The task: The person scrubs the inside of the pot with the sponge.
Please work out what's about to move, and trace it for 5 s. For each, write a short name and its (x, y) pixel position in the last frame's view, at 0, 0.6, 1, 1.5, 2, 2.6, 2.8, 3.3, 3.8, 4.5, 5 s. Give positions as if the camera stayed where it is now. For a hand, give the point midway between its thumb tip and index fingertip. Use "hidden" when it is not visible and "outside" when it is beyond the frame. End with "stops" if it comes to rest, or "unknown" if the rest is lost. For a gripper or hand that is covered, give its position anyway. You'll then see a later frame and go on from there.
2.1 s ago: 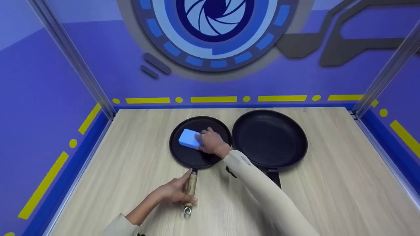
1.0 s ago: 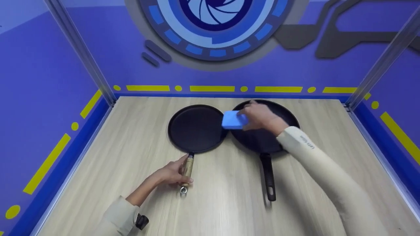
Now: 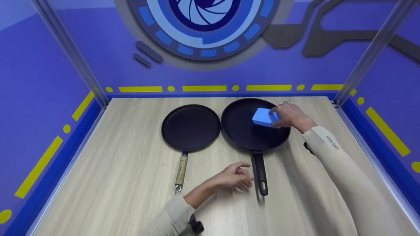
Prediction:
blue sponge: (266, 118) (266, 119) (264, 114) (254, 112) (243, 114) (239, 130) (242, 135) (262, 141) (269, 123) (257, 112) (239, 115)
left hand: (253, 174) (269, 175) (267, 176) (268, 175) (268, 174) (267, 174) (267, 176) stops
right hand: (273, 123) (273, 124) (271, 119) (259, 116) (244, 115) (239, 134) (244, 138) (266, 143) (272, 127) (258, 115) (239, 117)

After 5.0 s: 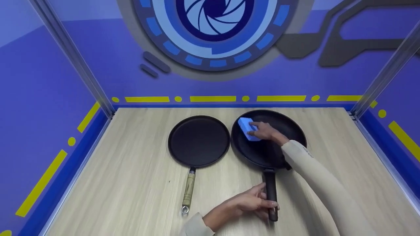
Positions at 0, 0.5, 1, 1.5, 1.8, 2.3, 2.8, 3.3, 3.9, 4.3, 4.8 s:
blue sponge: (249, 128) (250, 149) (273, 161) (301, 150) (299, 141) (290, 130) (280, 121) (256, 122) (254, 150) (256, 148) (253, 130)
right hand: (250, 131) (252, 151) (274, 162) (305, 154) (301, 143) (292, 134) (284, 126) (260, 127) (256, 154) (259, 153) (256, 135)

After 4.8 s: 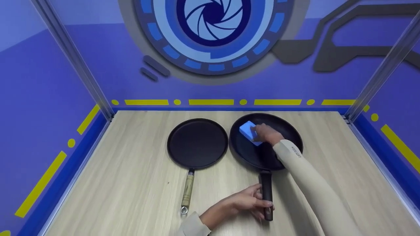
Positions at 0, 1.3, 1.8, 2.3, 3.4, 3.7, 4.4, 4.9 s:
blue sponge: (251, 132) (256, 130) (255, 136) (257, 154) (264, 133) (263, 145) (265, 142) (269, 132)
right hand: (253, 138) (259, 132) (260, 140) (261, 158) (269, 140) (267, 152) (269, 147) (274, 139)

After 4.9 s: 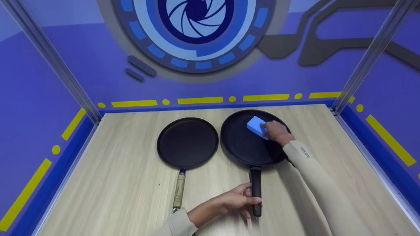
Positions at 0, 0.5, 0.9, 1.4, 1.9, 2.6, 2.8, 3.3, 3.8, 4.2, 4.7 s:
blue sponge: (259, 128) (259, 144) (258, 151) (265, 130) (266, 140) (244, 146) (240, 134) (260, 126) (269, 139) (265, 152) (245, 151)
right hand: (264, 135) (264, 150) (263, 155) (271, 138) (273, 146) (251, 149) (245, 139) (265, 133) (273, 144) (268, 155) (249, 154)

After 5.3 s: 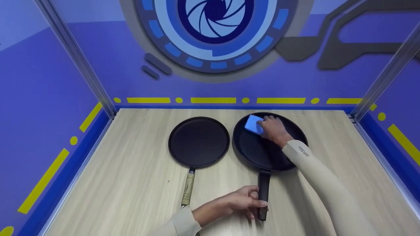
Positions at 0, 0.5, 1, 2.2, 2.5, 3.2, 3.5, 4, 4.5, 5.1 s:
blue sponge: (256, 125) (284, 129) (301, 158) (255, 152) (249, 141) (263, 128) (276, 132) (284, 148) (264, 157) (247, 134)
right hand: (261, 132) (291, 135) (308, 154) (259, 156) (254, 147) (267, 134) (281, 136) (287, 152) (270, 161) (251, 138)

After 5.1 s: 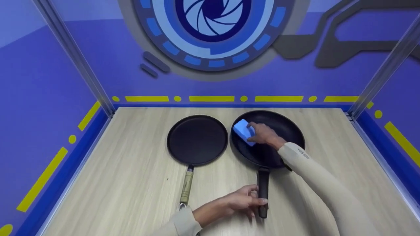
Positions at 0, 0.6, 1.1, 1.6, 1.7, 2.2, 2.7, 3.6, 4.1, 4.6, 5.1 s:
blue sponge: (245, 132) (268, 123) (290, 129) (299, 153) (296, 156) (261, 157) (247, 135) (272, 153) (249, 138) (273, 139) (256, 142)
right hand: (249, 136) (272, 126) (294, 132) (301, 155) (300, 159) (262, 158) (251, 138) (275, 156) (254, 142) (277, 143) (262, 146)

